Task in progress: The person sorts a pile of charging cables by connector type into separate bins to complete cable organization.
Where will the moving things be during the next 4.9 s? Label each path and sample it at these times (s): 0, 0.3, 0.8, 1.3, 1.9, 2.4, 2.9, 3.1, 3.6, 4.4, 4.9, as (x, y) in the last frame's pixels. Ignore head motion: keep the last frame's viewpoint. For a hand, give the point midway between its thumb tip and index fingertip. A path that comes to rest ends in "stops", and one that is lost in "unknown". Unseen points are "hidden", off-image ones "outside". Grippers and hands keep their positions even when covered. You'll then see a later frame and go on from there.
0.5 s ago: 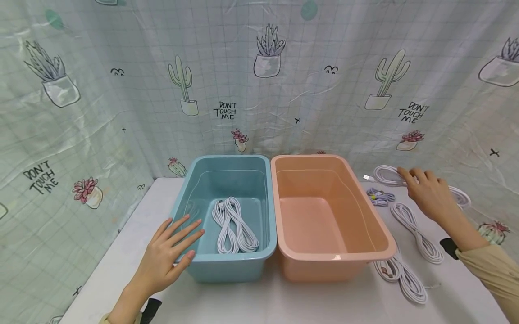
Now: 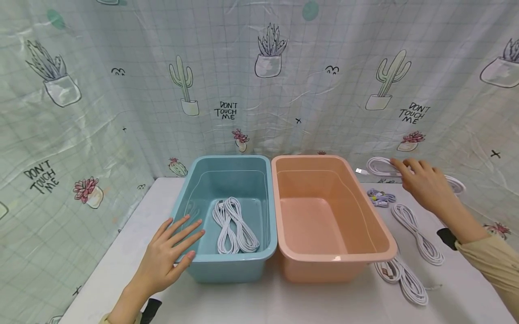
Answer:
white coiled charging cable: (414, 175) (406, 169) (392, 161) (370, 157) (340, 158) (318, 157) (299, 161) (290, 163) (270, 169) (247, 178) (241, 186)
right hand: (397, 173) (389, 168) (375, 161) (354, 157) (326, 158) (303, 159) (287, 162) (278, 165) (258, 171) (235, 184) (231, 193)

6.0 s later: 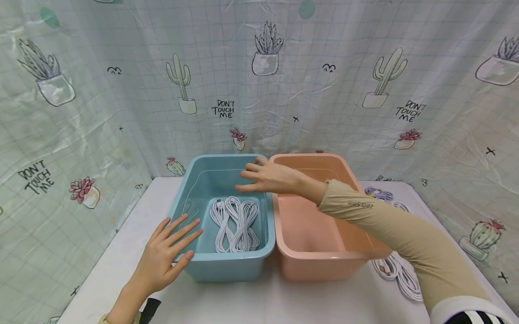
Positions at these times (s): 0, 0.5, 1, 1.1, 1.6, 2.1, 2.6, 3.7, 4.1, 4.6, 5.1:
right hand: (243, 186) (267, 178) (288, 172) (294, 173) (323, 173) (345, 180) (369, 188) (402, 221) (400, 233) (395, 245) (394, 251)

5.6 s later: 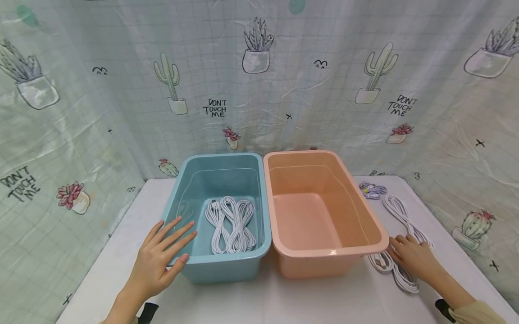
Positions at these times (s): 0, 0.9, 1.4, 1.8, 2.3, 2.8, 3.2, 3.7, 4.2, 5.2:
white coiled charging cable: (396, 266) (405, 260) (408, 248) (415, 235) (422, 223) (423, 211) (418, 197) (405, 178) (384, 171) (317, 170)
right hand: (387, 248) (389, 247) (397, 244) (401, 235) (414, 221) (415, 211) (411, 196) (397, 179) (371, 171) (310, 171)

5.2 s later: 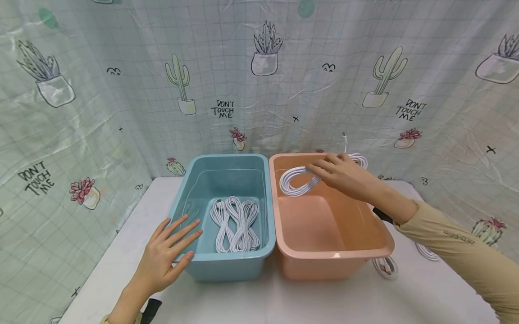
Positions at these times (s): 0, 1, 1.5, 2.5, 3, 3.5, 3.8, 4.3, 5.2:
white coiled charging cable: (323, 172) (279, 173) (257, 174) (236, 190) (236, 222) stops
right hand: (316, 173) (273, 172) (250, 174) (227, 196) (230, 201) (237, 195) (247, 189) (276, 173) (326, 171)

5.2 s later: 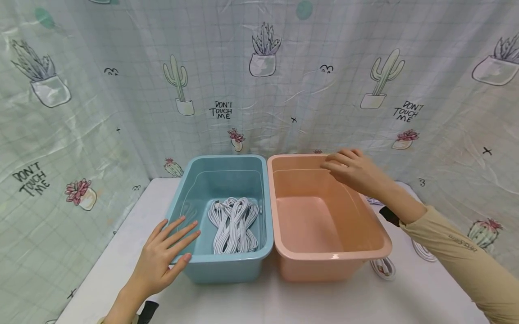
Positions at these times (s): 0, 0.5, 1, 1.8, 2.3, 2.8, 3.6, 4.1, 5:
white coiled charging cable: (381, 265) (381, 265) (381, 265) (381, 265) (381, 265) (381, 265) (382, 263) (389, 256) (399, 245)
right hand: (325, 172) (353, 181) (375, 193) (398, 220) (394, 243) (383, 255) (385, 265) (383, 250) (387, 240)

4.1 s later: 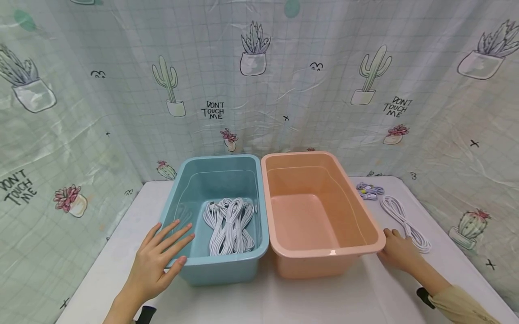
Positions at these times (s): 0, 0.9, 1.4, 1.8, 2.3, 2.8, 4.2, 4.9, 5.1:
white coiled charging cable: (382, 250) (391, 239) (397, 231) (402, 224) (408, 219) (405, 207) (378, 165) (330, 157) (317, 159)
right hand: (377, 245) (381, 235) (392, 232) (396, 226) (402, 221) (402, 209) (374, 166) (326, 157) (314, 159)

